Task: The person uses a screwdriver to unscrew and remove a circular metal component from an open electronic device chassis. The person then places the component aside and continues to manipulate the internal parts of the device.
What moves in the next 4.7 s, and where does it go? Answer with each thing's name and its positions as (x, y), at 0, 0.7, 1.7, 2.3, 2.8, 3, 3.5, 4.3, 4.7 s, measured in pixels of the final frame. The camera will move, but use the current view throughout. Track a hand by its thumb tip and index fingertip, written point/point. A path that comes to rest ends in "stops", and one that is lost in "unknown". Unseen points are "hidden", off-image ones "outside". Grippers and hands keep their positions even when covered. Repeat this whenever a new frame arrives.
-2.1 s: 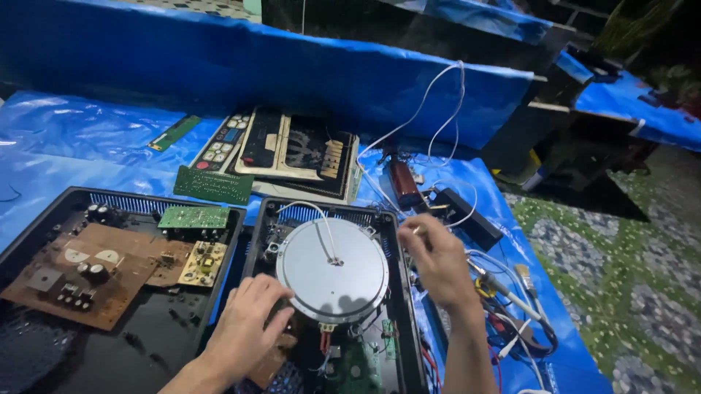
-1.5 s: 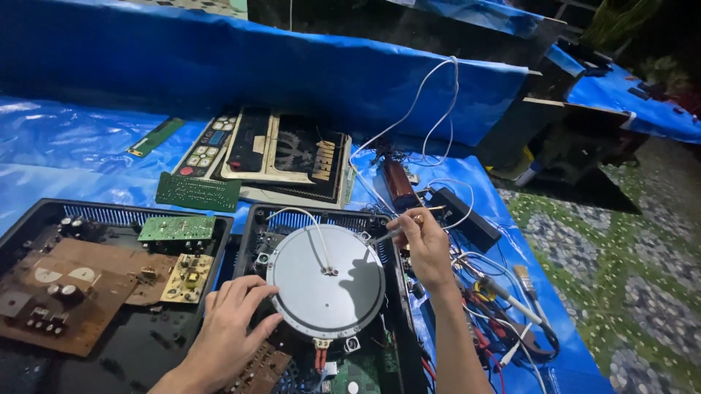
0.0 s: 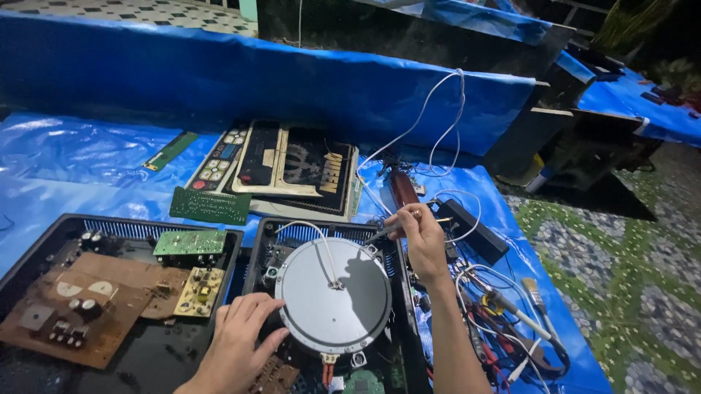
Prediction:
thin metal screwdriver: (390, 229) (390, 228) (382, 228) (378, 224) (377, 222) (377, 224) (392, 225) (402, 234) (397, 233)
left hand: (284, 334)/(282, 304) (290, 305)/(283, 274) stops
right hand: (403, 213)/(396, 215) (402, 212)/(395, 213) (391, 218)/(384, 209) (384, 206)/(379, 204) (383, 208)/(381, 206) (383, 210)/(378, 207) (409, 204)/(407, 194) (412, 214)/(412, 203) (405, 216)/(404, 206)

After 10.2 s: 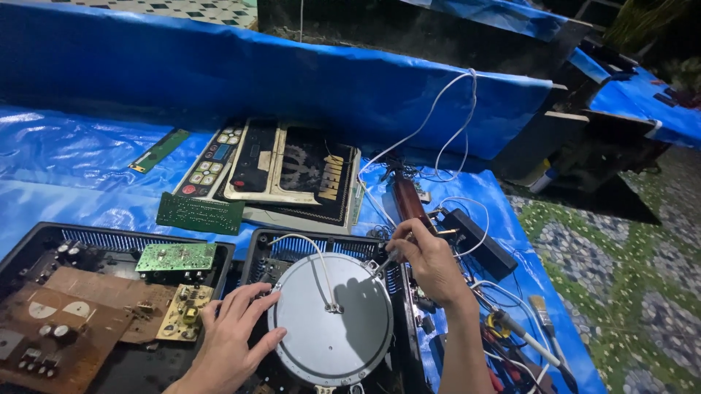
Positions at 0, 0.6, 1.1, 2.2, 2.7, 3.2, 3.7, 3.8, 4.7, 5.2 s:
thin metal screwdriver: (391, 257) (390, 258) (387, 249) (384, 249) (380, 250) (381, 249) (403, 236) (405, 244) (399, 260) (398, 260)
right hand: (396, 243)/(392, 241) (392, 239)/(390, 238) (395, 232)/(390, 233) (389, 229)/(390, 226) (386, 235)/(380, 219) (387, 231)/(381, 228) (410, 224)/(405, 215) (416, 228)/(413, 217) (406, 244)/(404, 240) (405, 244)/(405, 239)

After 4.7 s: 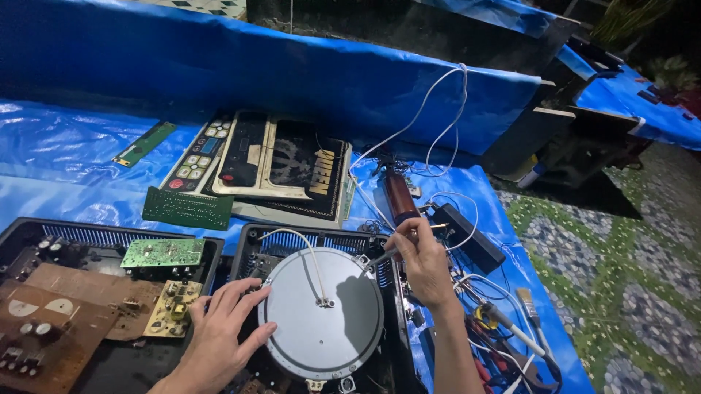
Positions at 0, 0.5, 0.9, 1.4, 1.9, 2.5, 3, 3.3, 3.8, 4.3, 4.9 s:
thin metal screwdriver: (389, 253) (388, 253) (383, 254) (383, 252) (382, 252) (394, 244) (378, 246) (378, 245) (369, 244) (368, 243) (385, 266)
right hand: (396, 237)/(394, 233) (395, 237)/(395, 232) (385, 238)/(388, 230) (384, 235)/(380, 240) (385, 238)/(381, 235) (407, 229)/(404, 225) (386, 234)/(385, 232) (387, 231)/(385, 230) (370, 228)/(367, 224) (372, 227)/(368, 222) (393, 256)/(390, 249)

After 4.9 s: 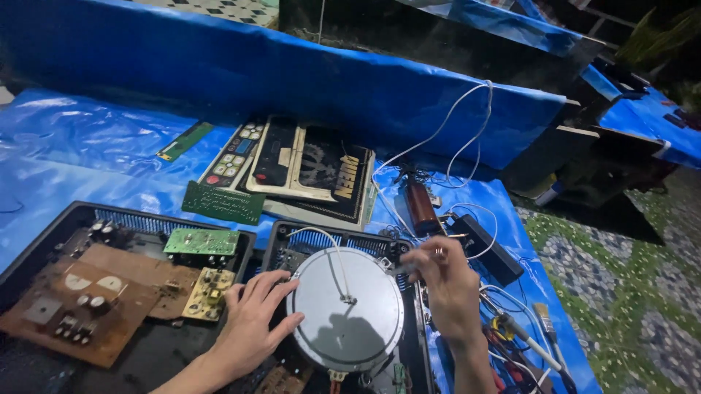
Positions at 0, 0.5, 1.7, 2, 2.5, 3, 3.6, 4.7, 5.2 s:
thin metal screwdriver: (412, 265) (388, 332) (398, 327) (381, 294) (307, 272) (303, 273) (292, 276) (295, 276) (385, 265)
right hand: (420, 255)/(417, 250) (423, 313)/(411, 307) (424, 317)/(426, 306) (399, 281)/(395, 272) (319, 259)/(320, 246) (315, 264)/(314, 250) (298, 267)/(296, 263) (294, 266)/(300, 263) (397, 251)/(396, 248)

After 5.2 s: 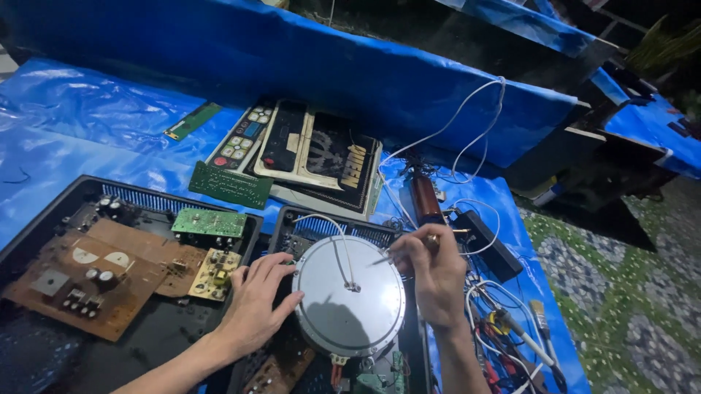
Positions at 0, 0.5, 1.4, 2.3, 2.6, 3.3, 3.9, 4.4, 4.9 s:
thin metal screwdriver: (396, 254) (384, 272) (383, 272) (466, 234) (413, 254) (389, 273) (391, 275) (420, 250) (418, 252)
right hand: (410, 241)/(409, 238) (396, 254)/(393, 252) (392, 254)/(389, 253) (489, 250)/(490, 244) (437, 252)/(432, 243) (394, 258)/(394, 255) (396, 260)/(398, 259) (428, 241)/(426, 237) (427, 242)/(424, 241)

